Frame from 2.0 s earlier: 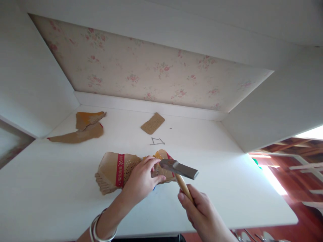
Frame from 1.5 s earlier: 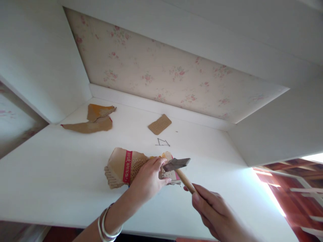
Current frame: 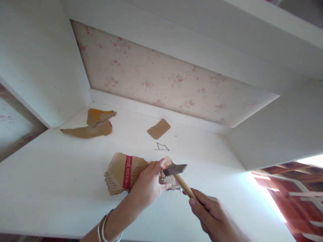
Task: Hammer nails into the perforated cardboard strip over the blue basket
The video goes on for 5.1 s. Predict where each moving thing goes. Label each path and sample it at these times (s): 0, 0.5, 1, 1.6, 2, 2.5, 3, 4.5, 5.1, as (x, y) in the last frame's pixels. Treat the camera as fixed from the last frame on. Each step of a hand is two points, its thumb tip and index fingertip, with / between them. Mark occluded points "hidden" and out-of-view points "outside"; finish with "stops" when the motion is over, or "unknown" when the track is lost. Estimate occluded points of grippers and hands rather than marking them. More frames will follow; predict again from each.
wooden-handled hammer: (189, 192) (190, 193) (204, 188) (201, 186) (201, 188) (204, 193) (207, 199) stops
small metal nail: (167, 147) (167, 147) (167, 147) (167, 147) (167, 147) (167, 147) (171, 149) (171, 175) (170, 174)
left hand: (168, 185)/(168, 160) (168, 185)/(168, 161) (169, 186)/(167, 161) (171, 191)/(166, 163) (172, 191)/(166, 162) (172, 192)/(165, 163) (172, 192)/(167, 163) (173, 192)/(171, 168) (173, 191)/(171, 170)
right hand: (187, 195)/(192, 213) (188, 193)/(191, 210) (200, 187)/(195, 192) (198, 183)/(196, 183) (196, 182)/(195, 180) (179, 157)/(178, 156) (169, 152)/(170, 148) (173, 174)/(170, 175) (172, 174)/(170, 175)

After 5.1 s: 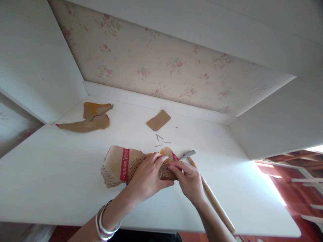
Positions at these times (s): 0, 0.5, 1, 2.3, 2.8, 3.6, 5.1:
perforated cardboard strip with red bands: (140, 166) (140, 166) (139, 167) (141, 167) (142, 168) (125, 172) (132, 168)
small metal nail: (168, 166) (168, 166) (169, 166) (172, 168) (172, 164) (158, 169) (161, 166)
left hand: (171, 182)/(170, 161) (171, 183)/(170, 163) (170, 171)/(175, 163) (168, 167)/(171, 170) (167, 161)/(167, 165) (154, 167)/(157, 169) (158, 167)/(159, 167)
right hand: (171, 166)/(168, 167) (171, 166)/(168, 167) (169, 166)/(174, 158) (189, 165)/(189, 159) (195, 170)/(193, 165) (167, 170)/(163, 167) (199, 180)/(200, 173)

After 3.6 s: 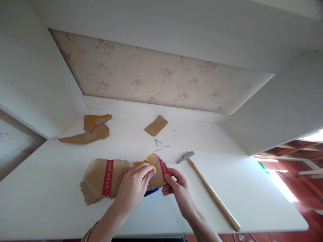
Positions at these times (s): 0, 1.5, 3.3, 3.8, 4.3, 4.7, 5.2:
wooden-handled hammer: (208, 187) (205, 184) hidden hidden (181, 186) (181, 176) (183, 174)
perforated cardboard strip with red bands: (126, 177) (132, 173) (130, 174) (130, 174) (130, 174) (131, 174) (133, 173)
right hand: (165, 172)/(162, 170) (199, 180)/(200, 173) unknown

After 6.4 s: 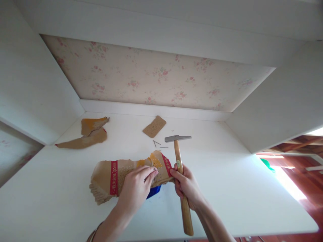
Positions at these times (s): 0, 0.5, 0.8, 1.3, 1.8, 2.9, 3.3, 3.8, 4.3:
wooden-handled hammer: (181, 177) (180, 177) (182, 175) (184, 192) (183, 196) (182, 195) (191, 187) (186, 179) (186, 186)
left hand: (156, 171)/(158, 173) (157, 173)/(159, 174) (157, 174)/(159, 175) (157, 174)/(160, 175) (156, 174)/(158, 178) (155, 176)/(157, 182) (160, 180)/(156, 165) (159, 183)/(151, 156) (159, 183)/(152, 156)
right hand: (171, 167)/(175, 170) (170, 168)/(174, 171) (175, 164)/(179, 174) (179, 198)/(189, 213) (178, 201)/(190, 216) (178, 203)/(189, 216) (187, 194)/(195, 210) (185, 187)/(195, 200) (185, 192)/(195, 206)

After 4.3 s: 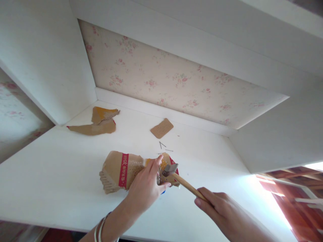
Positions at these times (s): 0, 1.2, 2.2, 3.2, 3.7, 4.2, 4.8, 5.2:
wooden-handled hammer: (194, 192) (202, 188) (201, 196) stops
small metal nail: (169, 150) (169, 150) (169, 150) (182, 164) (168, 164) (164, 165) (164, 168) (163, 169)
left hand: (166, 184)/(163, 156) (160, 169)/(163, 158) (161, 172)/(166, 167) (158, 166)/(164, 163) (158, 168)/(165, 165) (158, 168)/(165, 165) (163, 169)/(167, 166) (162, 169)/(166, 170)
right hand: (196, 197)/(203, 213) (200, 185)/(197, 186) (188, 169)/(186, 167) (185, 167)/(181, 165) (172, 165)/(167, 164) (168, 167)/(162, 166) (166, 170)/(164, 156) (187, 168)/(186, 161)

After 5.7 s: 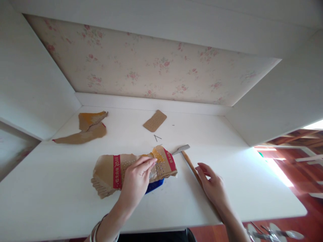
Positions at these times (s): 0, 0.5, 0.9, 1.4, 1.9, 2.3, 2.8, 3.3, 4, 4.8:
wooden-handled hammer: (200, 182) (201, 178) (200, 178) (190, 173) (184, 171) (180, 172) (181, 174) (181, 172) (183, 173) (184, 176)
left hand: (153, 164)/(159, 161) (153, 163)/(151, 158) (152, 163)/(153, 161) (153, 163)/(154, 161) (153, 164)/(155, 162) (151, 163)/(152, 164) (154, 163)/(157, 160) (154, 162)/(157, 159) (155, 163)/(159, 158) (155, 163)/(157, 161)
right hand: (198, 168)/(197, 166) (193, 172)/(196, 168) (194, 170)/(194, 173) (182, 166)/(181, 170) (176, 166)/(178, 172) (173, 168)/(174, 174) (172, 169)/(173, 173) (172, 168)/(172, 171) (172, 168)/(172, 172) (174, 171)/(172, 175)

